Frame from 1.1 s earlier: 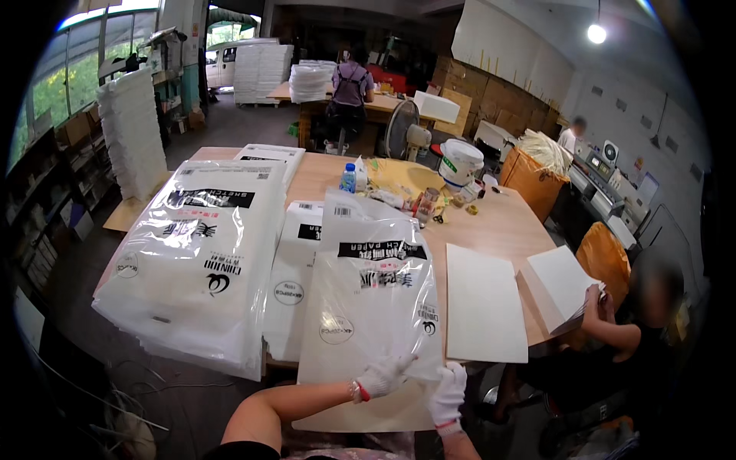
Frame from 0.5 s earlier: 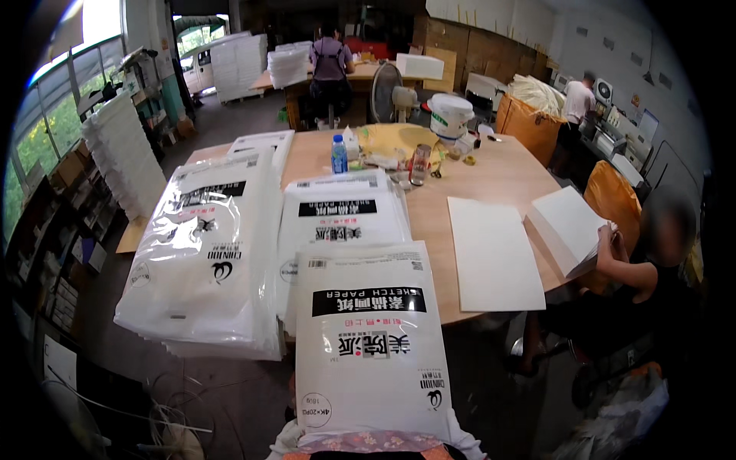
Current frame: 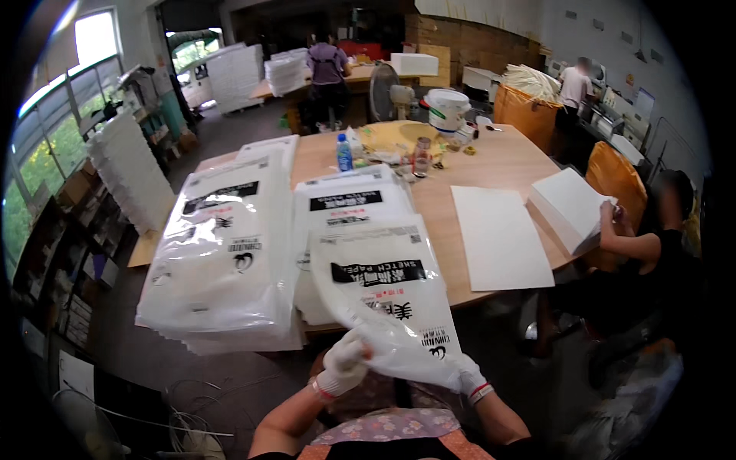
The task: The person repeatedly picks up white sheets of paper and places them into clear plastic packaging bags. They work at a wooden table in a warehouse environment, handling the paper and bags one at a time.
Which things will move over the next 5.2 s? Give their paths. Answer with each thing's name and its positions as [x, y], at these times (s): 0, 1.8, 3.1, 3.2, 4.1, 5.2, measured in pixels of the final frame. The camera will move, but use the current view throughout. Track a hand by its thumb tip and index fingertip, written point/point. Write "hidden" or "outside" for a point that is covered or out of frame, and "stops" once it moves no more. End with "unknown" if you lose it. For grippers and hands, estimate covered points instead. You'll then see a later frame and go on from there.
printed clear plastic bag: [385, 299] [223, 240] [223, 240] [223, 240] [223, 240] hidden
printed clear plastic bag: [351, 209] [351, 209] [356, 217] [377, 221] [396, 261] [225, 205]
white paper sheets: [500, 237] [483, 298] [424, 288] [419, 276] [400, 303] [224, 205]
left hand: [364, 347]/[366, 350] [456, 304]/[455, 300] [433, 230]/[435, 224] [458, 282]/[460, 268] [333, 335]/[334, 328] [133, 299]/[132, 283]
right hand: [449, 357]/[443, 355] [518, 321]/[512, 321] [456, 324]/[459, 320] [453, 299]/[464, 290] [471, 320]/[475, 295] [317, 298]/[311, 290]

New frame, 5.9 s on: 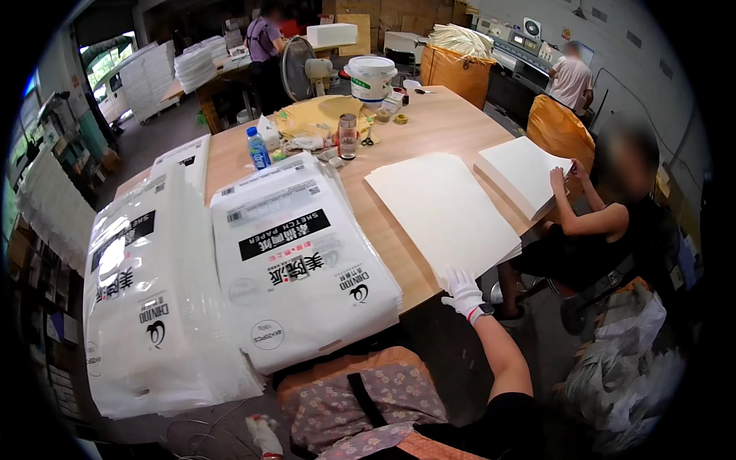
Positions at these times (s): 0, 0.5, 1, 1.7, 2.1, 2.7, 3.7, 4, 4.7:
printed clear plastic bag: [301, 262] [301, 262] [301, 262] [292, 269] [288, 255] [319, 268] [334, 327] [340, 346] [147, 284]
white paper sheets: [443, 216] [455, 210] [435, 314] [463, 302] [380, 365] [350, 325] [331, 354] [341, 399] [124, 316]
left hand: [262, 417]/[261, 416] [403, 321]/[408, 318] [418, 352]/[413, 324] [332, 326]/[329, 330] [313, 281]/[314, 281] [416, 325]/[414, 310] [292, 432]/[284, 428] [315, 423]/[318, 427] [101, 396]/[98, 389]
right hand: [442, 300]/[448, 267] [451, 271]/[451, 266] [461, 315]/[447, 313] [479, 348]/[482, 332] [435, 395]/[447, 384] [410, 332]/[414, 315] [446, 385]/[438, 373] [430, 370]/[423, 366] [220, 377]/[215, 370]

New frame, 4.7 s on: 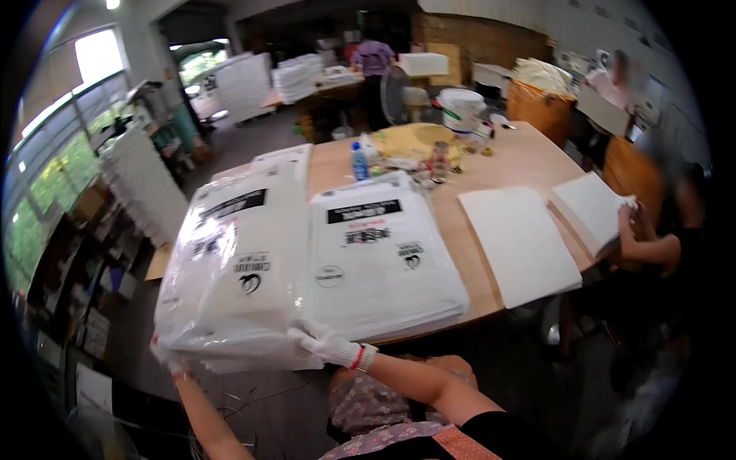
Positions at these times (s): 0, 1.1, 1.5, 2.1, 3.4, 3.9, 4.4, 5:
printed clear plastic bag: [236, 259] [226, 270] [226, 270] [226, 270] [226, 270] [226, 270] hidden hidden
printed clear plastic bag: [379, 253] [379, 253] [379, 253] [367, 255] [400, 315] [396, 328] [248, 251] [226, 267]
white paper sheets: [520, 244] [506, 257] [483, 325] [496, 293] [403, 329] [396, 328] [245, 256] hidden
left hand: [153, 341]/[152, 335] [464, 301]/[472, 298] [478, 358]/[471, 332] [381, 287]/[378, 286] [341, 393]/[341, 386] [342, 410]/[343, 407] [147, 351]/[146, 328] [271, 418]/[272, 417]
right hand: [293, 339]/[288, 336] [502, 301]/[502, 297] [499, 343]/[501, 332] [510, 347]/[511, 340] [488, 379]/[490, 374] [493, 387]/[495, 387] [359, 321]/[347, 311] [481, 313]/[491, 283]

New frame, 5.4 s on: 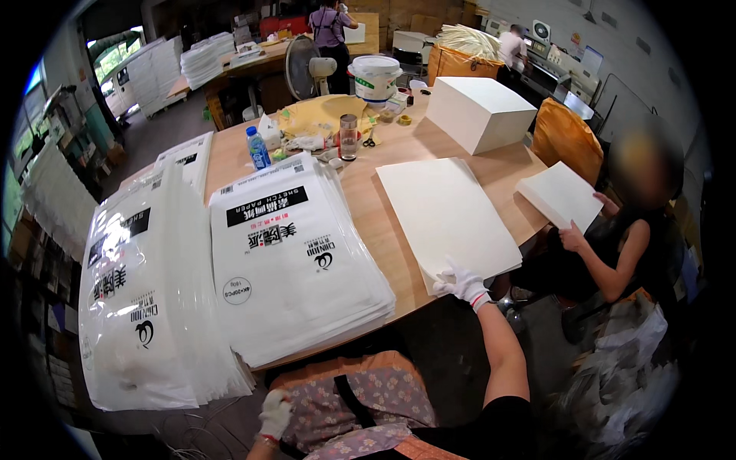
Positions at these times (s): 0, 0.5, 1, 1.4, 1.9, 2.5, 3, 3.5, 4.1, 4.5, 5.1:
printed clear plastic bag: [297, 255] [297, 255] [297, 255] [279, 259] [302, 245] [310, 259] [327, 326] [251, 314] [137, 290] stops
white paper sheets: [446, 219] [430, 281] [424, 317] [435, 290] [374, 295] [337, 321] [329, 324] [249, 320] hidden hidden hidden
white paper sheets: hidden [451, 221] [451, 221] [451, 221] [451, 221] [451, 221] [451, 221] [451, 221] [451, 221] [449, 219] [429, 303]
left hand: [288, 400]/[287, 399] [395, 304]/[399, 300] [388, 363]/[384, 337] [306, 293]/[300, 289] [399, 278]/[400, 262] [260, 337]/[259, 331] [272, 421]/[263, 415] [177, 453]/[182, 437] [144, 408]/[144, 399] [265, 412]/[267, 412] [383, 317]/[385, 309]
right hand: [439, 285]/[448, 262] [445, 324]/[442, 313] [430, 331]/[433, 326] [453, 351]/[456, 337] [391, 320]/[405, 308] [414, 317]/[414, 288] [449, 396]/[441, 377] [358, 353]/[350, 346] [282, 362]/[272, 357] [433, 284]/[442, 264] [476, 309]/[461, 306]

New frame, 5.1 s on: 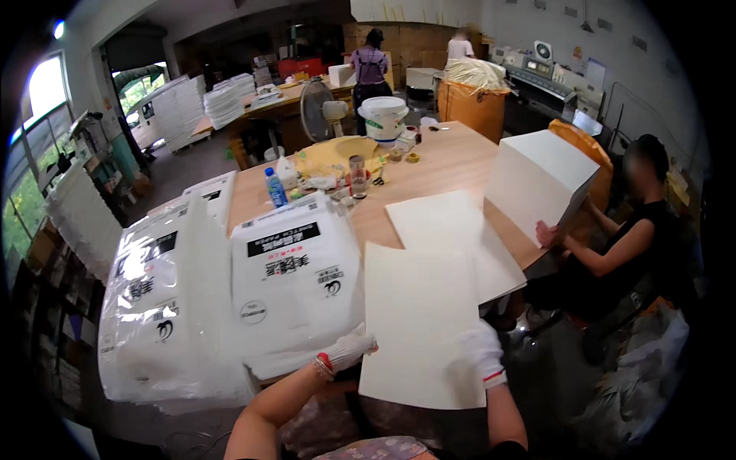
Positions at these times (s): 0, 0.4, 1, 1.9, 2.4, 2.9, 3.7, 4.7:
printed clear plastic bag: [296, 282] [296, 282] [272, 283] [317, 283] [341, 352] [313, 334] [161, 310] [161, 310]
white paper sheets: [421, 325] [417, 341] [343, 346] [323, 331] [334, 356] [299, 345] hidden hidden
white paper sheets: [460, 236] [460, 236] [460, 236] [460, 236] [460, 236] [460, 236] [460, 236] [429, 320]
left hand: [377, 339]/[381, 332] [384, 369]/[375, 350] [284, 247]/[287, 255] [268, 363]/[271, 356] [293, 442]/[293, 437] [240, 417]/[256, 410] [218, 450]/[216, 448] [388, 333]/[392, 323]
right hand: [471, 331]/[457, 330] [425, 355]/[429, 350] [398, 390]/[405, 378] [402, 329]/[401, 305] [436, 406]/[436, 384] [389, 379]/[381, 372] [397, 323]/[410, 299] [453, 350]/[446, 346]

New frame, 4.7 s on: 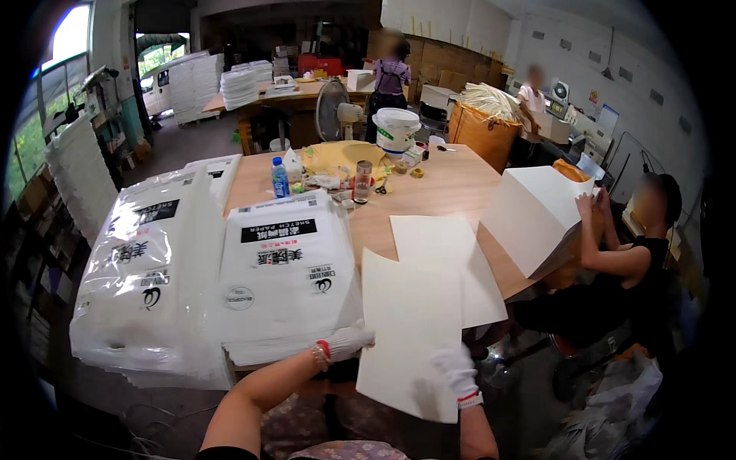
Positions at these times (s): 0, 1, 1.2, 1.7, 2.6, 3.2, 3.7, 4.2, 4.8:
printed clear plastic bag: [287, 274] [278, 258] [296, 265] [308, 284] [317, 347] [128, 244] [147, 271] stops
white paper sheets: [411, 333] [360, 345] [372, 333] [331, 328] [320, 345] [126, 245] hidden hidden hidden
white paper sheets: hidden hidden hidden hidden [438, 267] [438, 267] [438, 267] [440, 266] [400, 345]
left hand: [374, 338]/[379, 329] [295, 258]/[301, 259] [365, 302]/[369, 288] [326, 367]/[324, 360] [268, 436]/[265, 436] [63, 321]/[54, 311] [201, 432]/[198, 430] [337, 362]/[342, 362] [391, 410]/[391, 374]
right hand: [435, 363]/[428, 359] [390, 390]/[400, 380] [375, 347]/[387, 337] [403, 328]/[407, 321] [421, 417]/[426, 421] [204, 338]/[198, 336] [382, 321]/[397, 297] [428, 300]/[429, 297] [409, 365]/[405, 359]

